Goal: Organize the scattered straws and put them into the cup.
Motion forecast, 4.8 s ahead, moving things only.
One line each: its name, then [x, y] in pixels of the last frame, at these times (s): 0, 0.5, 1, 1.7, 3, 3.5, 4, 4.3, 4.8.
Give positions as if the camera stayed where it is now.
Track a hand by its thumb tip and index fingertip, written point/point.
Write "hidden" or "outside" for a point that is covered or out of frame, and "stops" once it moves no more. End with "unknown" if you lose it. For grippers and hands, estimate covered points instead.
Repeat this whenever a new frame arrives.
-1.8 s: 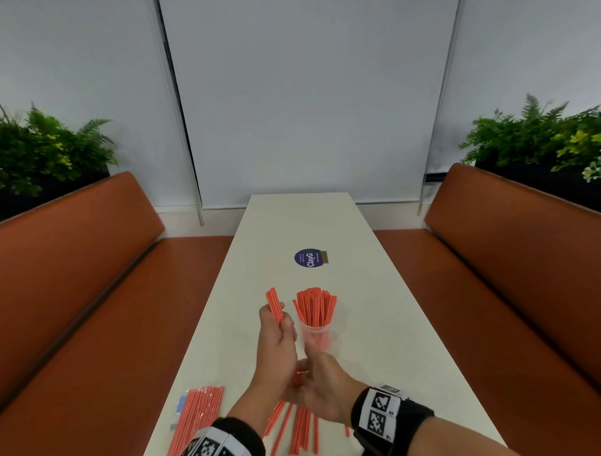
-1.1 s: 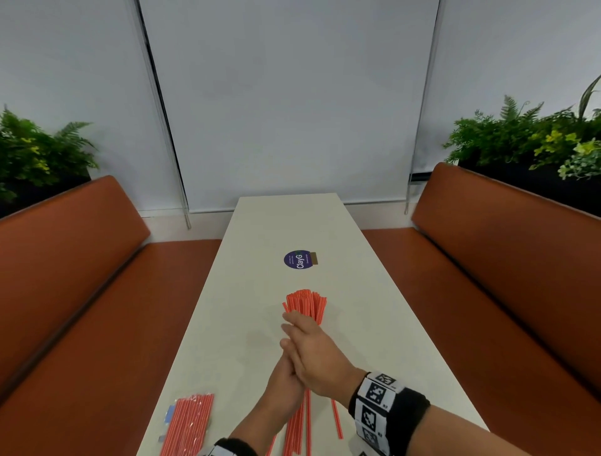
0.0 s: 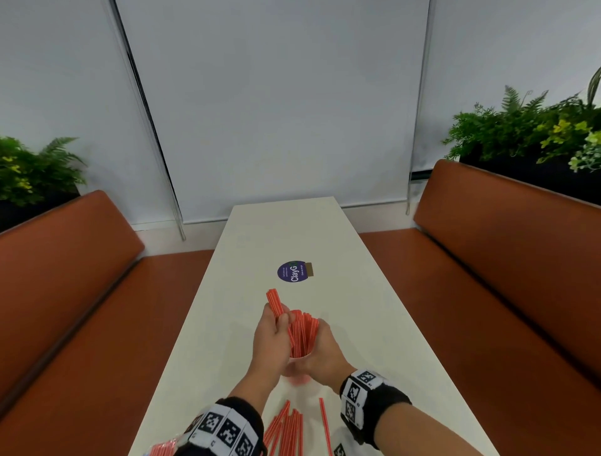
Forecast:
bunch of red straws: [282, 315] [294, 320] hidden hidden hidden hidden hidden hidden hidden
bunch of red straws: [289, 433] [289, 433] [289, 433] [289, 433] [293, 445] [290, 442] [291, 440] [290, 433] [295, 385]
left hand: [282, 312]/[292, 310] [297, 330]/[292, 307] [311, 322]/[316, 299] [300, 322]/[304, 301] [267, 454]/[260, 438] [279, 445]/[279, 441] [273, 453]/[283, 447] [282, 431]/[289, 436] [282, 395]/[286, 394]
right hand: [280, 372]/[303, 330] [292, 352]/[293, 327] [286, 339]/[291, 327] [278, 365]/[293, 329] [316, 440]/[315, 431] [289, 438]/[288, 448] [284, 437]/[283, 442] [277, 441]/[277, 439] [284, 404]/[276, 409]

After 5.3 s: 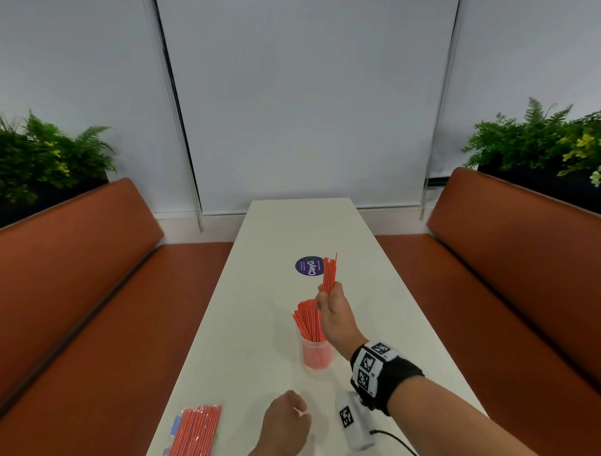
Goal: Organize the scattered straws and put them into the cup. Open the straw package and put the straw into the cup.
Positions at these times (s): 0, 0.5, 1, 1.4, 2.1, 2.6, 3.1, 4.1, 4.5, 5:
clear plastic straw package with blue labels: [194, 431] [194, 431] [194, 431] [194, 431] [190, 451] [200, 455] [238, 429] [302, 390] [304, 386] [302, 385]
left hand: [307, 412]/[306, 410] [297, 413]/[295, 409] [302, 417]/[301, 398] [266, 411]/[264, 395] [210, 443]/[169, 429] outside/[182, 446] [245, 432]/[235, 418] [312, 450]/[303, 383] [331, 391]/[328, 370] [315, 375]/[325, 366]
right hand: [324, 290]/[319, 291] [318, 312]/[318, 291] [306, 315]/[307, 297] [279, 328]/[281, 309] [301, 327]/[314, 303] [251, 415]/[253, 376] [230, 436]/[244, 417] [300, 395]/[291, 368] [294, 391]/[284, 364] [305, 404]/[304, 387]

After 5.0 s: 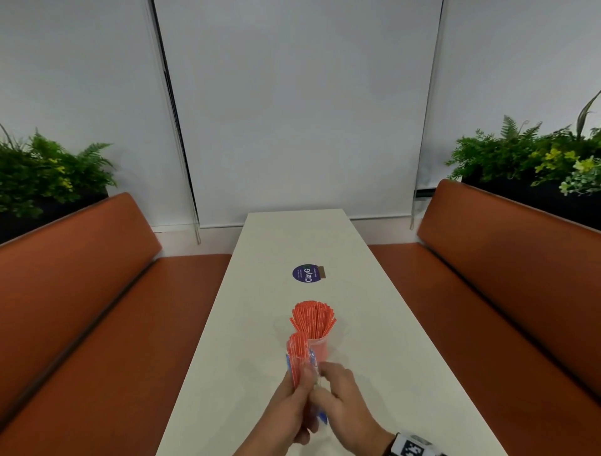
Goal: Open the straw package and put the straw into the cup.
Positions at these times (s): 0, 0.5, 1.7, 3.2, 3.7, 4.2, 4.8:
clear plastic straw package with blue labels: [302, 378] [315, 374] [314, 392] [331, 438] [324, 455] stops
bundle of red straws: hidden [319, 355] [317, 358] [344, 315] [331, 294] [330, 294] [315, 309]
left hand: [315, 362]/[324, 356] [330, 381]/[329, 357] [330, 392]/[329, 396] [345, 455]/outside outside outside/[304, 449] [303, 355]/[289, 344]
right hand: [306, 389]/[305, 375] [297, 361]/[296, 363] [314, 331]/[302, 342] [346, 281]/[345, 294] [329, 270]/[328, 278] [327, 271]/[327, 278] [309, 293]/[308, 291]

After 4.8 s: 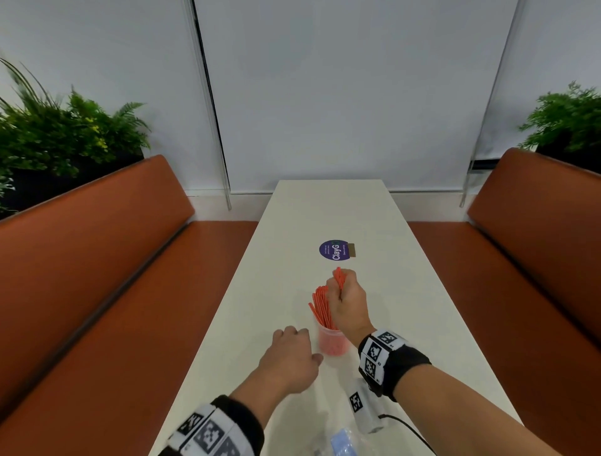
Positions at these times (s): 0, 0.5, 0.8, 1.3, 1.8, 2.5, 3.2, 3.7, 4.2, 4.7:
clear plastic straw package with blue labels: [340, 444] [340, 444] [340, 444] [340, 444] [340, 444] [340, 444] [340, 444] [340, 444] outside [249, 438]
left hand: [320, 350]/[306, 333] [335, 331]/[320, 300] [338, 323]/[329, 304] [344, 311]/[308, 276] [332, 300]/[320, 270] [338, 306]/[326, 276] [328, 311]/[317, 275] outside/[301, 433] outside outside
right hand: [333, 278]/[333, 275] [316, 300]/[317, 282] [324, 297]/[328, 279] [349, 311]/[352, 283] [337, 303]/[340, 276] [336, 305]/[336, 281] [347, 300]/[346, 274] [353, 434]/[369, 429] outside [262, 412]/[255, 404]

